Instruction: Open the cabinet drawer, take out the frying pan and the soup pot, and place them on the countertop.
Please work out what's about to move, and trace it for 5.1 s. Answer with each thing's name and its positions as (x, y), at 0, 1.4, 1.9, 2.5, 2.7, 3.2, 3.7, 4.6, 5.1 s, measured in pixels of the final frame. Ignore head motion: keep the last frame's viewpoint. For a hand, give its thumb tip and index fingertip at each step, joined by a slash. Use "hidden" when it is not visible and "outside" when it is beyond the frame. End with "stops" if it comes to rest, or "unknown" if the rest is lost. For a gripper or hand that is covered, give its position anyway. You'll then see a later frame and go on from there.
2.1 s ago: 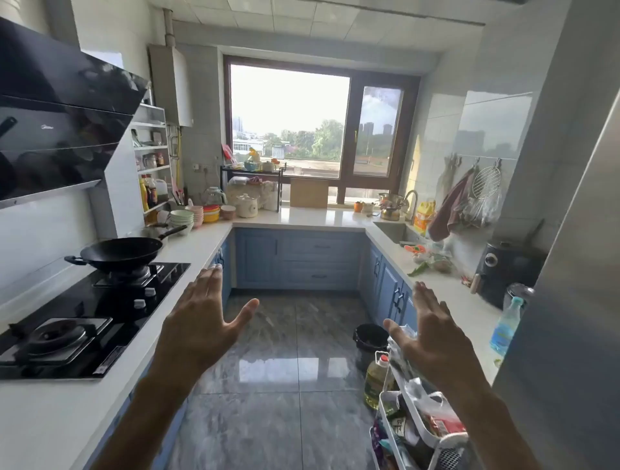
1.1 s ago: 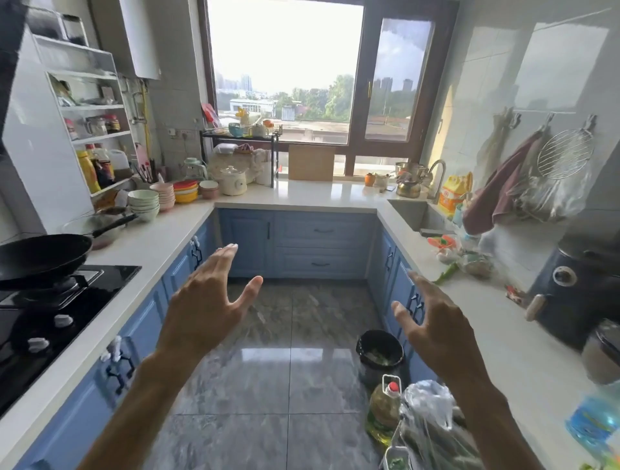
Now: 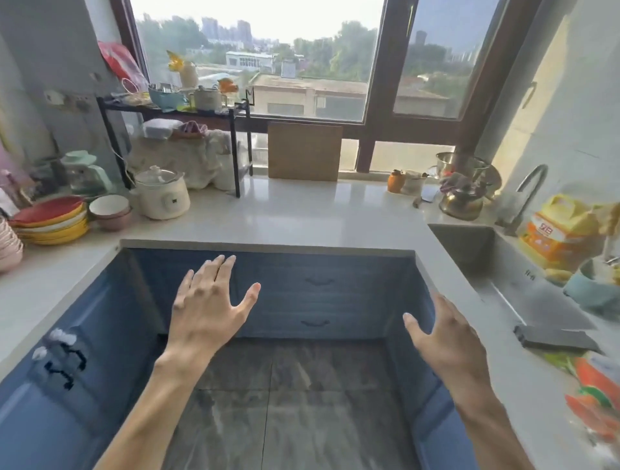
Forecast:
blue drawer with wire rack: (320, 281) (320, 283) (322, 314) (323, 349) (323, 345) (327, 330) stops
black frying pan: hidden hidden (316, 312) (316, 312) (316, 312) (316, 312) (316, 312) (317, 314) (322, 292)
left hand: (256, 284)/(231, 254) (315, 293)/(316, 292) (318, 334)/(320, 330) (315, 370)/(322, 363) (319, 364)/(322, 358) (297, 335)/(301, 328) (295, 286)/(297, 284) (292, 307)/(291, 302) (291, 283)/(295, 275)
right hand: (407, 315)/(431, 287) (326, 291)/(326, 292) (330, 329)/(328, 325) (332, 369)/(328, 366) (333, 365)/(329, 361) (389, 347)/(382, 346) (366, 294)/(362, 286) (363, 315)/(357, 310) (372, 296)/(364, 285)

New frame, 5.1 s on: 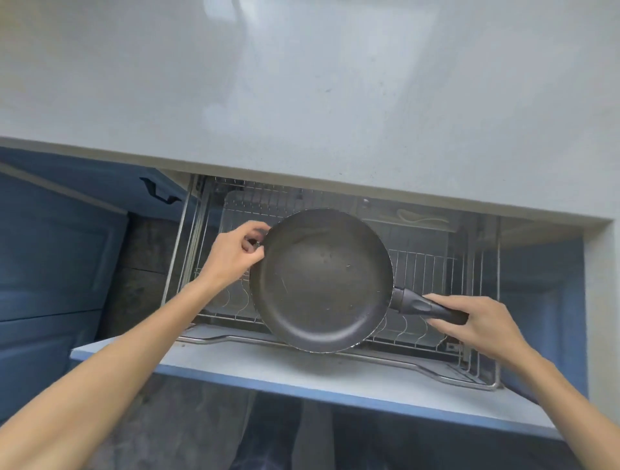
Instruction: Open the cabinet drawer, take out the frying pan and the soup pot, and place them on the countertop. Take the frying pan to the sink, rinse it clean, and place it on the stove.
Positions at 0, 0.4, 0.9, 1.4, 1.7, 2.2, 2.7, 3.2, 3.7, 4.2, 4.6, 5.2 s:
black frying pan: (323, 280) (333, 188) (357, 93) (361, 99) (361, 107) stops
steel soup pot with two black handles: (311, 224) (311, 224) (311, 224) (311, 224) (311, 224) (314, 279) (353, 297) outside (570, 55) (589, 38) stops
left hand: (262, 248)/(271, 231) (238, 139)/(238, 108) (279, 61)/(283, 42) (289, 72)/(293, 52) (248, 198)/(249, 188) (250, 266)/(259, 256) (237, 261)/(247, 237) outside (469, 9)/outside outside (459, 176)/(488, 136) outside
right hand: (429, 323)/(419, 298) (519, 245)/(514, 206) (495, 123)/(491, 99) (487, 132)/(485, 106) (427, 258)/(432, 244) (372, 310)/(370, 302) (481, 348)/(476, 332) outside outside outside outside outside

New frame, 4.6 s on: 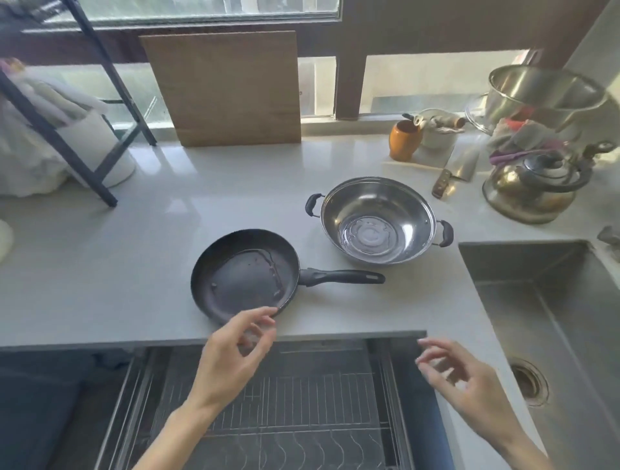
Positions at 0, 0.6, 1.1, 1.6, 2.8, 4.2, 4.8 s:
blue drawer with wire rack: (276, 431) (276, 431) (292, 423) (286, 398) (287, 351) hidden hidden
black frying pan: (246, 276) (246, 276) (246, 276) (246, 276) (246, 276) (298, 272) outside
left hand: (273, 335)/(277, 313) outside outside outside (253, 362)/(256, 355) (250, 244)/(261, 219) (580, 276)/(607, 272)
right hand: (419, 370)/(419, 346) outside outside outside (271, 361)/(272, 355) (369, 348)/(379, 326) outside

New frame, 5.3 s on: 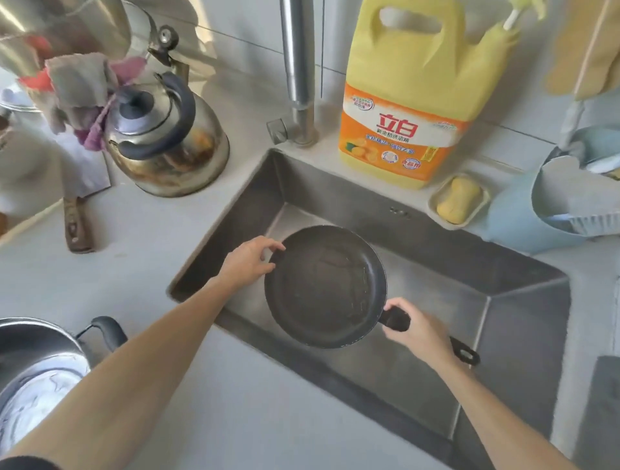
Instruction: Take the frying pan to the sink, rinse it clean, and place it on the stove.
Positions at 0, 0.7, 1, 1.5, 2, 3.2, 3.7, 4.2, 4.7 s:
black frying pan: (325, 286) (308, 296) (308, 295) (308, 294) (308, 292) (333, 270) (336, 268) (342, 268) (339, 258)
left hand: (274, 266)/(285, 251) (278, 245)/(280, 229) (299, 137)/(290, 134) (277, 141)/(283, 145) (275, 217)/(278, 211) (275, 253)/(286, 236) (268, 246)/(281, 230) (277, 253)/(287, 233) (270, 251)/(280, 225)
right hand: (384, 332)/(388, 313) (352, 330)/(357, 313) (368, 352)/(372, 322) (366, 343)/(370, 320) (355, 315)/(356, 298) (395, 319)/(391, 301) (411, 317)/(407, 299) (422, 314)/(415, 295) (418, 303)/(418, 282)

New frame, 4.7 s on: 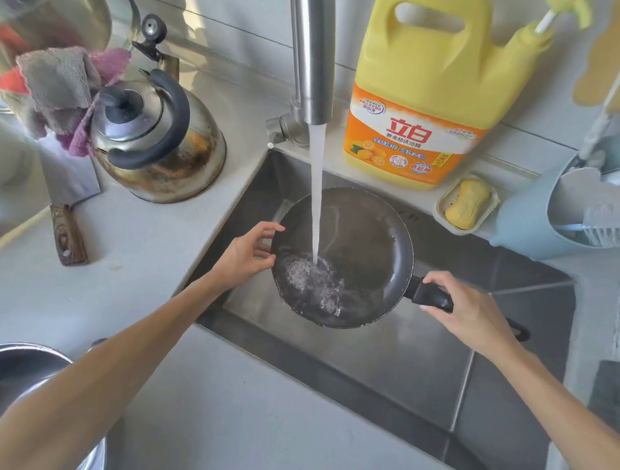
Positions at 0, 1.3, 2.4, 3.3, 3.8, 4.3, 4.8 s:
black frying pan: (342, 258) (338, 255) (332, 256) (330, 245) (326, 243) (321, 242) (325, 247)
left hand: (273, 256)/(283, 230) (279, 232)/(282, 222) (262, 258)/(271, 227) (272, 261)/(270, 213) (267, 250)/(265, 210) (258, 246)/(258, 207) (266, 258)/(265, 220)
right hand: (424, 309)/(425, 288) (418, 303)/(409, 281) (416, 291)/(410, 272) (406, 289)/(401, 261) (401, 291)/(407, 263) (394, 292)/(402, 259) (398, 299)/(398, 271)

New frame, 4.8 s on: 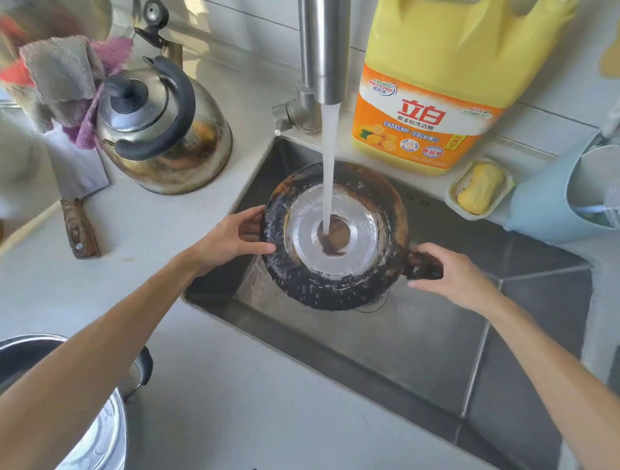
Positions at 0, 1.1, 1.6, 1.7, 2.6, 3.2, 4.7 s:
black frying pan: (334, 235) (332, 231) (336, 248) (336, 250) (342, 244) (340, 239) (338, 268)
left hand: (276, 247)/(273, 210) (270, 229)/(275, 208) (281, 220)/(279, 209) (279, 220)/(277, 207) (278, 248)/(283, 205) (274, 253)/(281, 229) (292, 122)/(272, 110)
right hand: (409, 286)/(409, 258) (408, 276)/(410, 249) (409, 297)/(413, 272) (411, 299)/(414, 275) (417, 275)/(422, 262) (416, 283)/(415, 264) (409, 321)/(406, 303)

